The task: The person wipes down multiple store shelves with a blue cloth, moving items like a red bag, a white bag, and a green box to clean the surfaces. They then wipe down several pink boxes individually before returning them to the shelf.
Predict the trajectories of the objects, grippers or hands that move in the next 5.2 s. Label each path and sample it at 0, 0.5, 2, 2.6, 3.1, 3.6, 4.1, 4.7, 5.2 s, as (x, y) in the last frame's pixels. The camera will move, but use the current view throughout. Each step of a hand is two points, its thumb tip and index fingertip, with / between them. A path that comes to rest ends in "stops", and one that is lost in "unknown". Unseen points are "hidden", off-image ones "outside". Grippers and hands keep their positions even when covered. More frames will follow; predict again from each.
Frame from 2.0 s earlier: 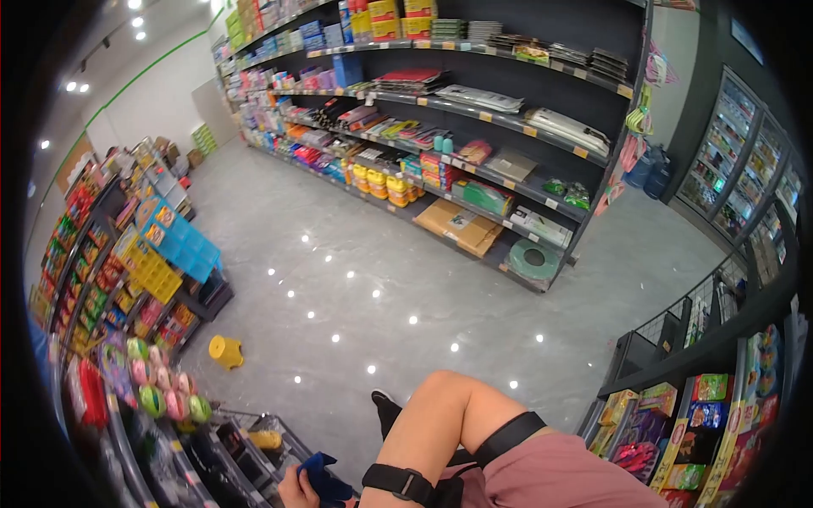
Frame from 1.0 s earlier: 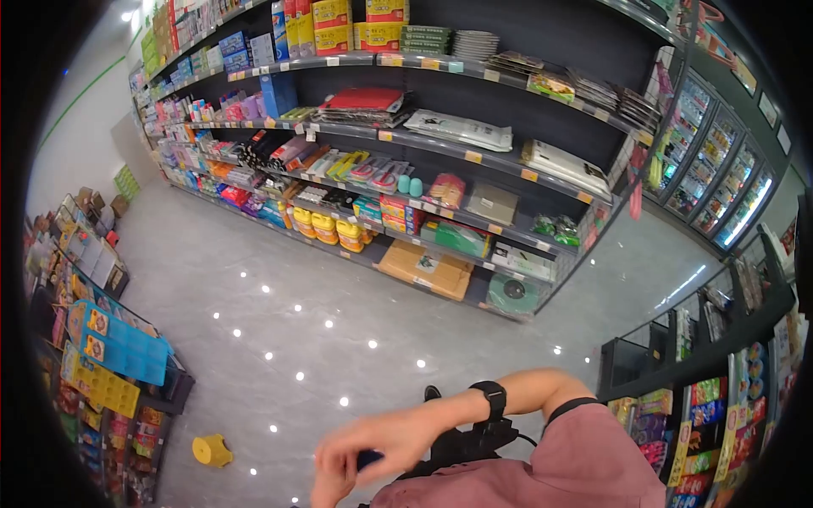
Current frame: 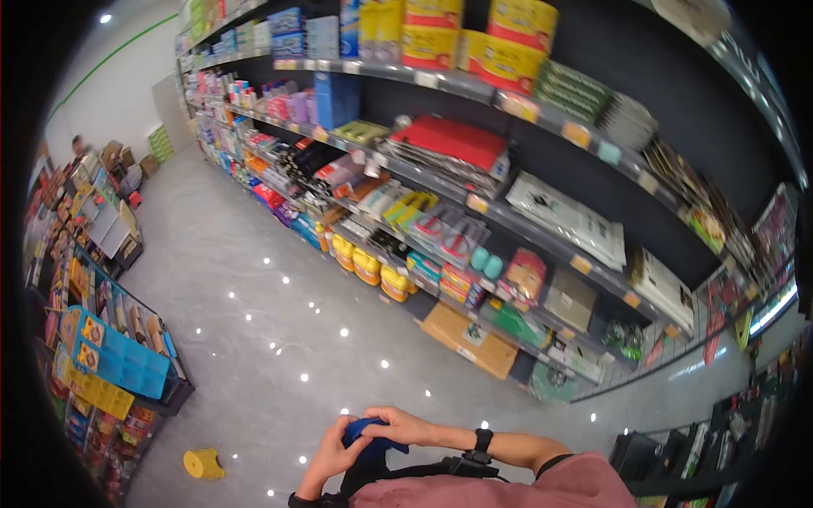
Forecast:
blue cloth: (370, 433) (300, 351) (443, 145) (462, 153) (409, 138) (476, 154) (460, 154) (507, 179) (445, 143)
red apron in plastic packaging: (451, 141) (451, 141) (451, 141) (451, 141) (451, 141) (451, 141) (451, 141) (456, 146) (420, 131)
left hand: (371, 439)/(360, 427) (274, 354)/(281, 342) (406, 153)/(417, 133) (406, 155)/(418, 134) (407, 163)/(416, 148) (407, 155)/(418, 138) (413, 151)/(419, 134) (431, 126)/(438, 123) (418, 107)/(422, 113)
right hand: (364, 433)/(365, 434) (314, 342)/(323, 337) (444, 148)/(455, 132) (455, 141)/(463, 144) (411, 133)/(419, 136) (452, 153)/(464, 140) (448, 174)/(454, 154) (522, 182)/(520, 177) (426, 147)/(430, 136)

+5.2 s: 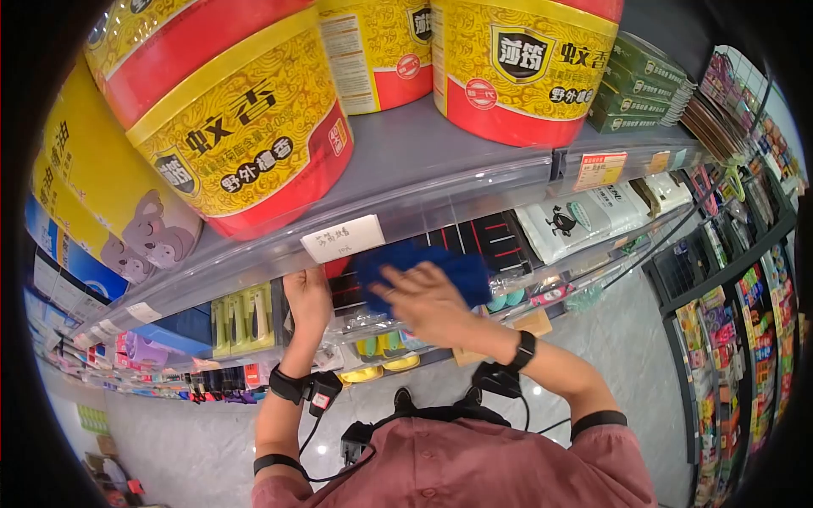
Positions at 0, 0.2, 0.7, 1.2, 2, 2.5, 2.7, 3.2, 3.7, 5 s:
blue cloth: (419, 273) (387, 275) (457, 288) (523, 299) (398, 291) (474, 242) (502, 238) (524, 280) (567, 279) (514, 266)
red apron in plastic packaging: (337, 267) (322, 269) (407, 255) (416, 262) hidden hidden hidden (423, 250) (316, 275) (312, 276)
black striped apron in plastic packaging: (464, 251) (464, 251) (464, 251) (447, 298) hidden hidden hidden (453, 265) hidden hidden
left hand: (313, 252)/(325, 251) (307, 255)/(318, 256) (359, 271)/(358, 260) (393, 323)/(382, 262) (347, 238)/(347, 230) (327, 253)/(334, 237) (343, 249)/(349, 236) (414, 295)/(401, 271) (387, 259)/(387, 246) (356, 251)/(363, 236)
right hand: (401, 308)/(383, 280) (353, 323)/(335, 294) (473, 236)/(469, 223) (541, 301)/(535, 286) (372, 334)/(366, 312) (434, 215)/(433, 194) (467, 214)/(467, 195) (531, 278)/(526, 262) (578, 277)/(565, 253) (513, 238)/(509, 225)

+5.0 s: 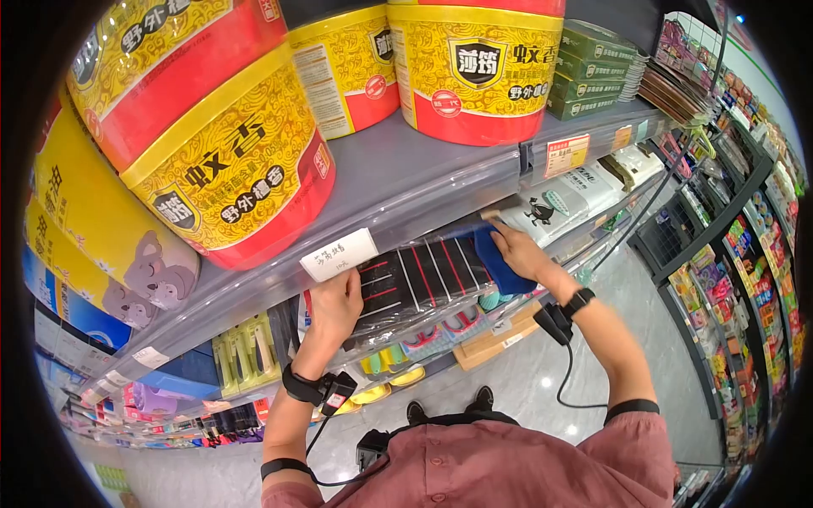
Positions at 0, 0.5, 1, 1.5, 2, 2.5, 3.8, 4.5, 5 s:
blue cloth: (500, 260) (546, 279) (540, 292) (383, 288) (502, 226) (514, 294) (460, 238) (446, 329) (464, 319)
red apron in plastic packaging: (309, 301) (410, 250) (313, 296) (351, 278) (388, 261) (421, 245) hidden hidden hidden
left hand: (349, 270)/(353, 254) (373, 297)/(389, 293) (373, 275)/(375, 270) (342, 259)/(342, 249) (340, 263)/(342, 252) (394, 286)/(390, 278) (336, 252)/(336, 237) (356, 257)/(354, 244) (345, 255)/(341, 241)
right hand: (495, 235)/(489, 223) (573, 262)/(555, 255) (564, 282)/(543, 271) (349, 346)/(341, 323) (456, 230)/(456, 213) (523, 275)/(520, 264) (393, 232)/(398, 213) (469, 340)/(449, 330) (474, 296)/(465, 285)

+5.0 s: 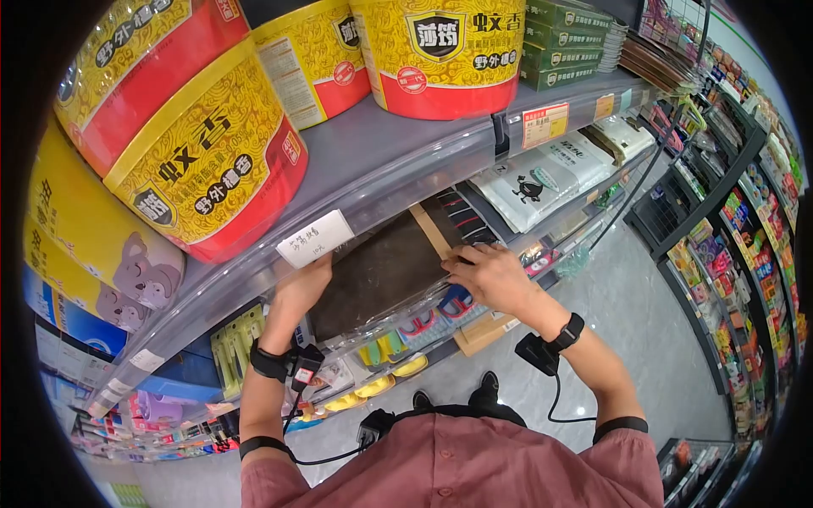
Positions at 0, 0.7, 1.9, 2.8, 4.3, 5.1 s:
blue cloth: (455, 301) (509, 278) (437, 261) (504, 265) (424, 238) (467, 235)
red apron in plastic packaging: hidden (390, 247) hidden (286, 302) hidden hidden
black striped apron in plastic packaging: hidden (428, 265) hidden (418, 234) hidden hidden
red bag with yellow lettering: hidden hidden hidden hidden (385, 271) (401, 288)
left hand: (330, 244)/(325, 230) (375, 313)/(366, 294) (312, 248)/(311, 241) (348, 280)/(349, 271) (322, 246)/(325, 238) (335, 251)/(331, 238)
right hand: (463, 277)/(453, 266) (503, 254)/(508, 249) (360, 285)/(340, 267) (499, 222)/(498, 210) (379, 253)/(375, 240) (427, 269)/(459, 218)

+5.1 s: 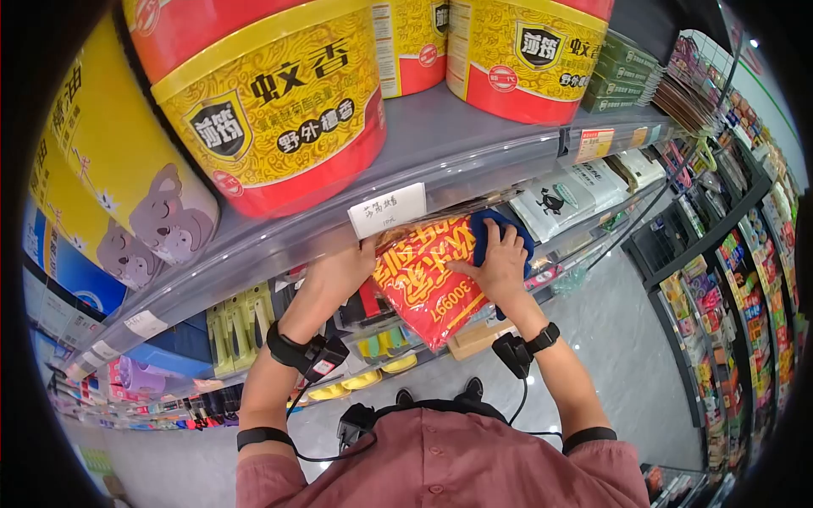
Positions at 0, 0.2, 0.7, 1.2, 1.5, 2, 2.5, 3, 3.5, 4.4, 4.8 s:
blue cloth: (498, 236) (496, 231) (485, 264) (508, 304) (499, 337) (504, 336) (471, 310) (504, 371) (559, 373) (633, 375) (629, 375)
red apron in plastic packaging: hidden hidden hidden hidden (412, 256) (411, 248) (409, 251) (470, 276) (523, 292) (599, 325) (590, 327)
black striped apron in plastic packaging: hidden hidden hidden (453, 230) (446, 296) (403, 236) stops
red bag with yellow lettering: (429, 279) (431, 268) (420, 257) (432, 258) hidden hidden hidden hidden hidden hidden hidden
left hand: (375, 231)/(369, 218) (365, 224)/(362, 209) (358, 227)/(355, 208) (382, 258)/(378, 242) (413, 329)/(394, 319) (416, 320)/(402, 322) (415, 300)/(411, 283) (444, 334)/(457, 314) (500, 389)/(492, 325) (551, 312)/(547, 295) (575, 387)/(572, 318)
right hand: (454, 265)/(492, 219) (457, 255)/(497, 214) (478, 210)/(490, 198) (506, 274)/(508, 278) (493, 310)/(489, 302) (497, 319)/(492, 319) (480, 264)/(474, 281) (502, 370)/(485, 345) (554, 351)/(544, 327) (644, 348)/(633, 321) (643, 341)/(637, 317)

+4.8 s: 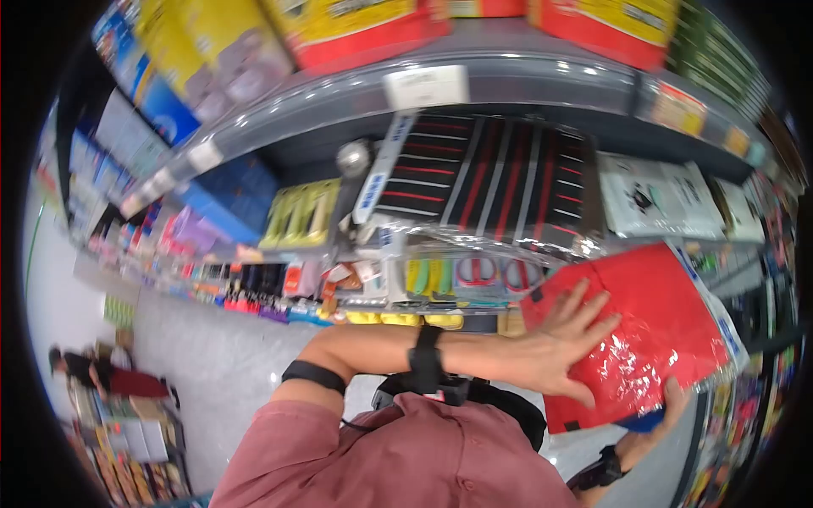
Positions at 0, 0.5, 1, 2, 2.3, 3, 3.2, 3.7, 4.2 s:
blue cloth: (644, 420) (640, 402) (635, 384) (515, 364) (502, 365) (571, 399) (595, 398) (648, 390) (660, 400)
red apron in plastic packaging: (629, 337) (644, 335) (602, 325) (495, 319) (491, 314) (555, 367) (574, 320) (611, 307) (642, 320)
left hand: (582, 399)/(614, 314) (546, 271)/(565, 229) (548, 236)/(567, 204) (489, 365)/(502, 301) (474, 376)/(485, 300) (492, 373)/(524, 344) (503, 342)/(517, 309) (530, 326)/(537, 303) (561, 325)/(572, 302)
right hand: (677, 385)/(683, 356) (678, 388)/(694, 367) (651, 355)/(658, 329) (515, 315)/(538, 302) (497, 334)/(524, 311) (593, 365)/(600, 343) (613, 369)/(614, 352) (651, 366)/(656, 351) (669, 373)/(675, 360)

